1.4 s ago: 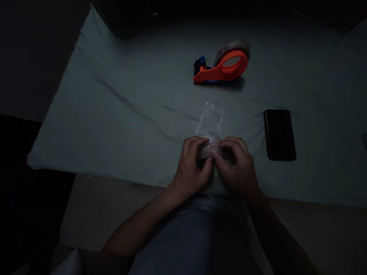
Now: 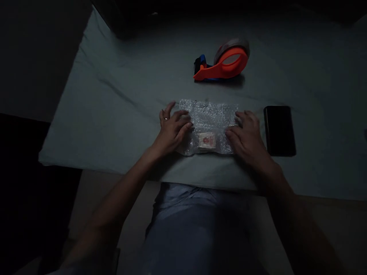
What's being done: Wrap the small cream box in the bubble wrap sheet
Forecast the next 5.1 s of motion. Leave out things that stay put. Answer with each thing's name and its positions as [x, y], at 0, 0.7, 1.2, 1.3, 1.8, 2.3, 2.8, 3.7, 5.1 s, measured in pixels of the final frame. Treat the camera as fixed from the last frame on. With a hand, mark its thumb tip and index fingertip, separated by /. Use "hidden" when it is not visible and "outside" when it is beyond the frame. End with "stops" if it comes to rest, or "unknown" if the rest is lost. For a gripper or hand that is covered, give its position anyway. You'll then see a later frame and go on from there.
small cream box: [207, 141] [207, 141] [227, 139] [254, 137] [256, 137] [213, 140] [216, 141] stops
bubble wrap sheet: [208, 128] [206, 138] [197, 138] [196, 137] [203, 136] [214, 138] [214, 139] [215, 122] [225, 124]
left hand: [190, 125]/[192, 126] [210, 182]/[212, 180] [212, 184]/[220, 165] [213, 182]/[223, 167] [211, 177]/[221, 169] [221, 182]/[232, 174] [221, 181]/[230, 174] [209, 134]/[206, 136] [210, 130]/[208, 141]
right hand: [227, 132]/[226, 134] [231, 160]/[231, 160] [229, 147]/[231, 140] [248, 147]/[258, 140] [253, 146]/[261, 138] [217, 147]/[212, 142] [225, 159]/[227, 149] [236, 141]/[235, 133] [217, 158]/[209, 146]

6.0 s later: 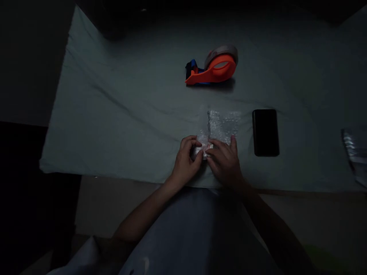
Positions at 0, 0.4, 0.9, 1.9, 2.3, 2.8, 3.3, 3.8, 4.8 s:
small cream box: [205, 150] [205, 156] [207, 157] [205, 157] [204, 158] [207, 159] [207, 163] [207, 164] [203, 168]
bubble wrap sheet: [218, 133] [214, 140] [213, 139] [208, 138] [206, 138] [206, 138] [205, 141] [206, 142] [204, 150]
left hand: [202, 152]/[201, 148] [202, 162]/[204, 154] [203, 162]/[208, 153] [204, 162]/[206, 152] [197, 157]/[203, 146] [201, 155]/[206, 149] [200, 161]/[208, 150] [200, 159]/[210, 145] [193, 172]/[196, 168]
right hand: [209, 157]/[205, 154] [227, 165]/[229, 153] [221, 157]/[226, 147] [211, 164]/[210, 163] [207, 175]/[200, 159] [209, 165]/[208, 156] [208, 171]/[208, 156] [208, 173]/[202, 155] [209, 175]/[210, 163]

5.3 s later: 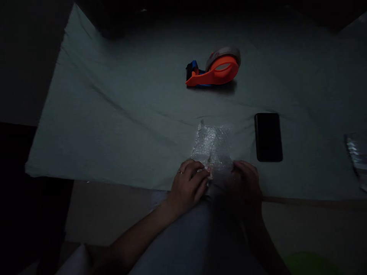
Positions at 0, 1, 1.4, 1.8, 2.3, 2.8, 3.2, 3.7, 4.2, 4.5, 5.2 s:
small cream box: [206, 171] [206, 171] [210, 171] [209, 172] [208, 171] [207, 173] [206, 174] [205, 173] [202, 156] [207, 162] [213, 163]
bubble wrap sheet: [211, 153] [214, 152] [215, 151] [207, 150] [207, 150] [207, 151] [208, 150] [205, 152] [201, 146] [206, 151] [214, 160]
left hand: [205, 179]/[210, 173] [203, 187]/[205, 180] [210, 184]/[214, 182] [207, 185]/[213, 182] [202, 178]/[211, 177] [200, 177]/[208, 175] [210, 155]/[207, 151] [200, 152]/[208, 150] [199, 134]/[188, 129] [200, 139]/[199, 138] [215, 173]/[216, 153]
right hand: [226, 177]/[233, 163] [223, 168]/[225, 171] [226, 168]/[228, 171] [213, 178]/[213, 169] [214, 178]/[210, 170] [213, 182]/[205, 171] [214, 179]/[205, 172] [213, 178]/[204, 171] [207, 150]/[201, 150] [204, 164]/[203, 151] [226, 160]/[233, 136]

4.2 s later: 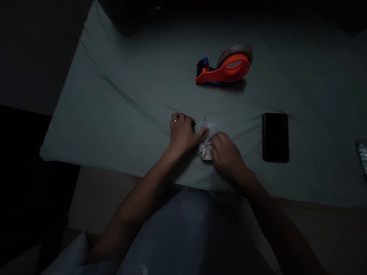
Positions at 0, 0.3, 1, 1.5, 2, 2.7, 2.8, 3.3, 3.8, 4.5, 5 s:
small cream box: [208, 151] [212, 156] [219, 156] [210, 158] [208, 154] [207, 149] [209, 151] [209, 172] [206, 148] [205, 152] [205, 152]
bubble wrap sheet: [207, 141] [211, 147] [220, 153] [209, 157] [208, 154] [207, 148] [209, 150] [211, 173] [207, 141] [209, 142] [208, 137]
left hand: [205, 130]/[194, 125] [206, 134]/[205, 133] [221, 165]/[222, 147] [216, 161]/[214, 148] [208, 164]/[208, 140] [202, 157]/[205, 135] [207, 160]/[209, 142] [212, 186]/[215, 169] [201, 149]/[198, 124] [187, 155]/[190, 139] [191, 141]/[189, 131]
right hand: [212, 146]/[206, 145] [209, 159]/[209, 146] [233, 153]/[241, 130] [220, 152]/[218, 157] [215, 176]/[214, 160] [237, 164]/[235, 156] [235, 162]/[227, 156] [221, 159]/[216, 162] [214, 151]/[221, 137] [226, 158]/[236, 140] [219, 150]/[224, 140]

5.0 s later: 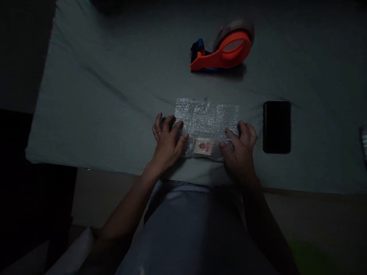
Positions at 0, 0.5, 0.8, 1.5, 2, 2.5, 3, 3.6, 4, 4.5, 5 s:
small cream box: [204, 147] [204, 147] [204, 147] [253, 144] [206, 145] [205, 146] [205, 146] [205, 145] [206, 146] [206, 145] [209, 145]
bubble wrap sheet: [206, 130] [204, 141] [201, 140] [206, 136] [209, 134] [204, 136] [208, 125] [205, 126] [209, 124] [217, 124] [217, 127]
left hand: [188, 136]/[186, 125] [182, 172]/[182, 174] [203, 189]/[211, 181] [204, 180]/[216, 172] [210, 179]/[218, 169] [191, 172]/[195, 166] [197, 142]/[194, 145] [183, 147]/[179, 147] [184, 144]/[175, 148] [193, 142]/[195, 134] [199, 139]/[204, 135]
right hand: [218, 143]/[223, 133] [221, 176]/[222, 176] [214, 163]/[212, 158] [250, 154]/[258, 150] [208, 153]/[208, 153] [216, 182]/[219, 167] [226, 143]/[225, 144] [202, 159]/[196, 146] [202, 161]/[195, 146] [203, 162]/[196, 149] [204, 164]/[203, 147]

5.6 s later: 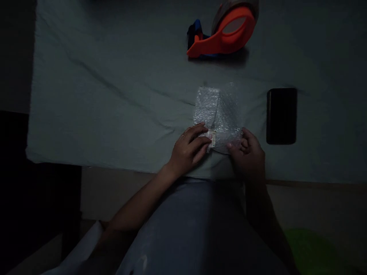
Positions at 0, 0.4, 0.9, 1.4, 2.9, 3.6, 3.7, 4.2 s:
small cream box: [209, 139] [208, 142] [207, 143] [206, 144] [216, 141] [211, 147] [211, 151] [210, 153]
bubble wrap sheet: [217, 119] [208, 118] [208, 119] [206, 121] [216, 131] [211, 144] [214, 145] [209, 149]
left hand: [207, 146]/[211, 143] [208, 146]/[211, 142] [200, 146]/[210, 133] [202, 119]/[203, 119] [216, 123]/[216, 124] [218, 152]/[212, 136] [216, 150]/[213, 137] [213, 144]/[211, 141]
right hand: [229, 144]/[240, 130] [212, 142]/[210, 132] [210, 147]/[207, 143] [212, 152]/[203, 144] [225, 133]/[218, 130] [215, 143]/[218, 133] [219, 142]/[224, 126] [217, 147]/[215, 152]

